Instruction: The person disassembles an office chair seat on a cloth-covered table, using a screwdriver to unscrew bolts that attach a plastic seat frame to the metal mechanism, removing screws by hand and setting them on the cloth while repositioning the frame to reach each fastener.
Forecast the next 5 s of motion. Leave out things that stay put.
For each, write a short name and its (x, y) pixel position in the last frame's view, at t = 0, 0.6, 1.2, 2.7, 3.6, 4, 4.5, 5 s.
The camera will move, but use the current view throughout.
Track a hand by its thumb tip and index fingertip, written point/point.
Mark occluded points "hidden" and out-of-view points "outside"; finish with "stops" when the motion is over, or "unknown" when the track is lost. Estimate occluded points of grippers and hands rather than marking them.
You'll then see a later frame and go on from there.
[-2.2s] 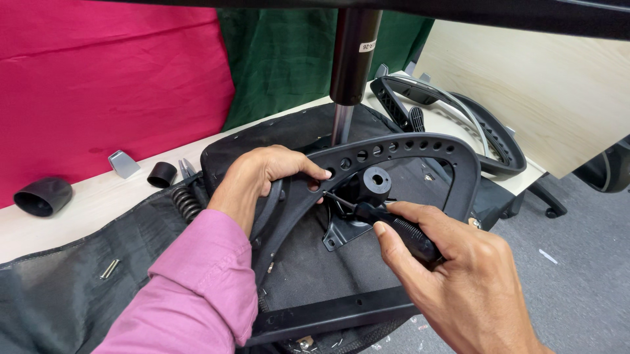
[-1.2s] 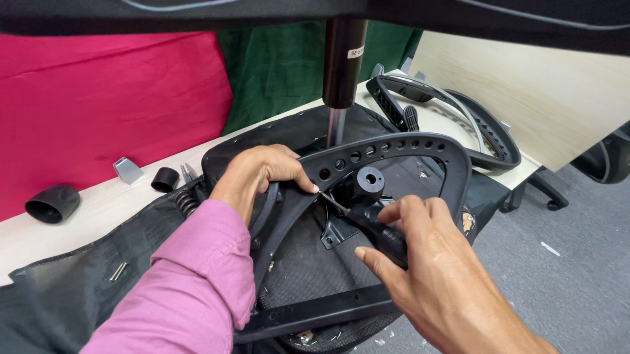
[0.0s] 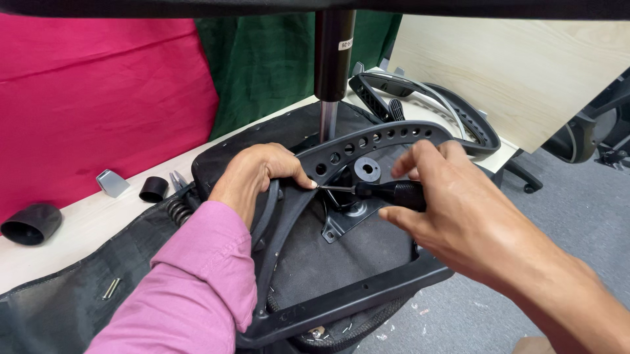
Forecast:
black-handled screwdriver: (379, 192) (372, 194) (367, 189) (354, 197) (350, 195) (366, 202) stops
right hand: (372, 210)/(400, 167) (371, 209)/(377, 175) (383, 208)/(427, 203) (355, 194)/(388, 202) (367, 218)/(375, 214) (370, 212)/(378, 200) (366, 223)/(374, 205) (363, 223)/(374, 210)

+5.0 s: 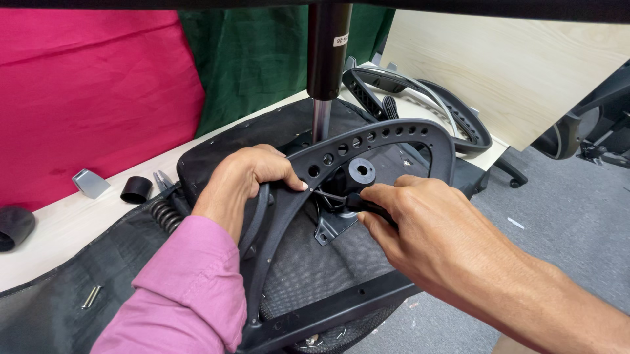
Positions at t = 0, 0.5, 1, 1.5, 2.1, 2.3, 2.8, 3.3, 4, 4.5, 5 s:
black-handled screwdriver: (360, 204) (358, 202) (343, 202) (347, 197) (349, 223) (338, 210) (360, 209) (336, 206) (347, 207) (364, 217) (375, 214)
black plastic armrest frame with holes: (349, 147) (350, 145) (349, 145) (350, 146) (349, 145) (348, 145) (349, 145) (350, 144) (351, 146) (352, 146) (327, 159)
left hand: (304, 187)/(297, 178) (303, 186)/(298, 178) (303, 186)/(296, 178) (303, 188)/(296, 179) (302, 185)/(299, 179) (302, 185)/(299, 179) (301, 182)/(297, 178) (301, 182)/(295, 179) (301, 181)/(294, 179) (301, 182)/(294, 178) (281, 167)/(272, 161)
right hand: (361, 226)/(372, 212) (358, 225)/(367, 206) (357, 230)/(369, 225) (340, 211)/(337, 194) (329, 205)/(329, 203) (333, 232)/(331, 214) (334, 198)/(312, 186) (316, 235)/(302, 231) (330, 185)/(326, 192) (325, 206)/(315, 194) (361, 202)/(361, 205)

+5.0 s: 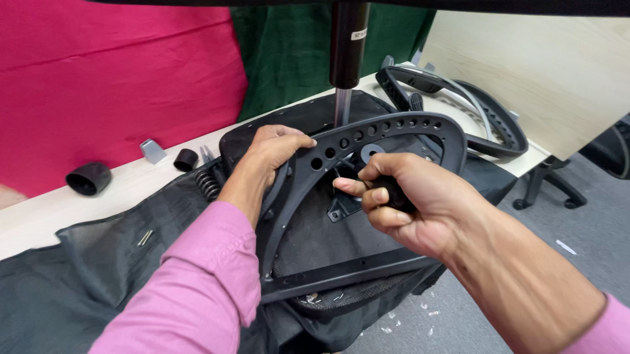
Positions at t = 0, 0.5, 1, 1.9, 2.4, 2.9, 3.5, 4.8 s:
black-handled screwdriver: (382, 185) (307, 232) (233, 300) (228, 313) (231, 312) (231, 304) (233, 296) (238, 291)
black plastic armrest frame with holes: (351, 140) (386, 123) stops
left hand: (311, 144)/(304, 139) (202, 231)/(198, 230) (122, 353)/(119, 344) (139, 330)/(136, 328) (143, 321)/(137, 321) (142, 322)/(141, 315) (129, 317)/(125, 318) (114, 302)/(120, 289)
right hand: (370, 173)/(370, 176) (299, 246)/(299, 231) (228, 312)/(235, 294) (216, 324)/(229, 307) (220, 325)/(233, 309) (222, 315)/(233, 300) (225, 305)/(235, 293) (244, 291)/(250, 283)

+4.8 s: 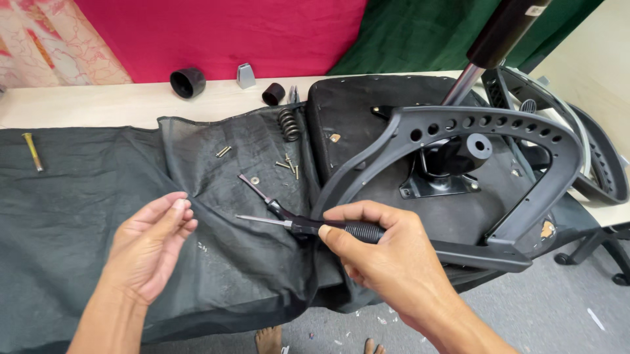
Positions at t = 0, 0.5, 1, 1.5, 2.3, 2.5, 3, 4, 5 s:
black-handled screwdriver: (311, 227) (517, 226) (619, 254) (610, 223) outside outside (612, 176) (585, 162) (563, 162)
small silver screw: (187, 200) (372, 204) (452, 224) (529, 198) outside outside (565, 142) (507, 135) (496, 135)
left hand: (178, 206)/(183, 197) (366, 209)/(371, 201) (454, 226)/(446, 216) (454, 201)/(435, 178) (498, 170)/(486, 169) (496, 137)/(485, 124) (476, 129)/(480, 109) (483, 140)/(484, 121) (473, 144)/(468, 138)
right hand: (320, 228)/(320, 225) (554, 224)/(528, 220) outside/(621, 244) outside/(625, 224) outside outside (615, 190)/(623, 174) (585, 171)/(596, 155) (565, 175)/(576, 168)

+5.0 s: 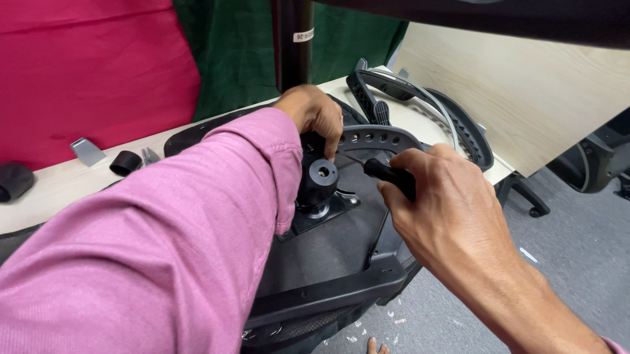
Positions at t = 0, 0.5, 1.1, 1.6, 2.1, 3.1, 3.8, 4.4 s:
black-handled screwdriver: (383, 172) (379, 169) (380, 174) (379, 172) (378, 161) (371, 162) (377, 161) (365, 168)
right hand: (384, 187)/(399, 173) (390, 185)/(409, 182) (379, 178)/(397, 175) (356, 183)/(384, 159) (377, 173)/(407, 187) (386, 163)/(413, 180) (380, 174)/(391, 159) (364, 168)/(384, 173)

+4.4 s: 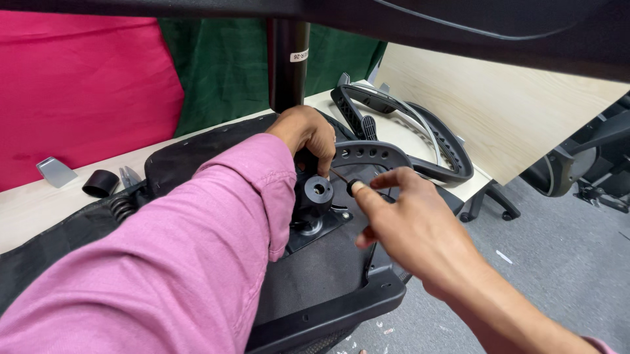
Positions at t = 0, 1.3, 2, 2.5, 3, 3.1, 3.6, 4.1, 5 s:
black-handled screwdriver: (360, 192) (371, 196) (368, 196) (399, 209) (231, 300) (187, 338) outside outside outside
black plastic armrest frame with holes: (340, 152) (341, 153) (342, 152) (343, 153) (318, 159) stops
left hand: (325, 180)/(319, 172) (327, 181)/(330, 155) (326, 179)/(325, 160) (335, 168)/(340, 133) (148, 287)/(130, 265) (86, 337)/(55, 325) outside outside outside
right hand: (361, 192)/(378, 195) (366, 213)/(375, 193) (366, 185)/(363, 185) (408, 199)/(400, 205) (244, 311)/(248, 287) (192, 349)/(202, 323) outside outside outside/(138, 343)

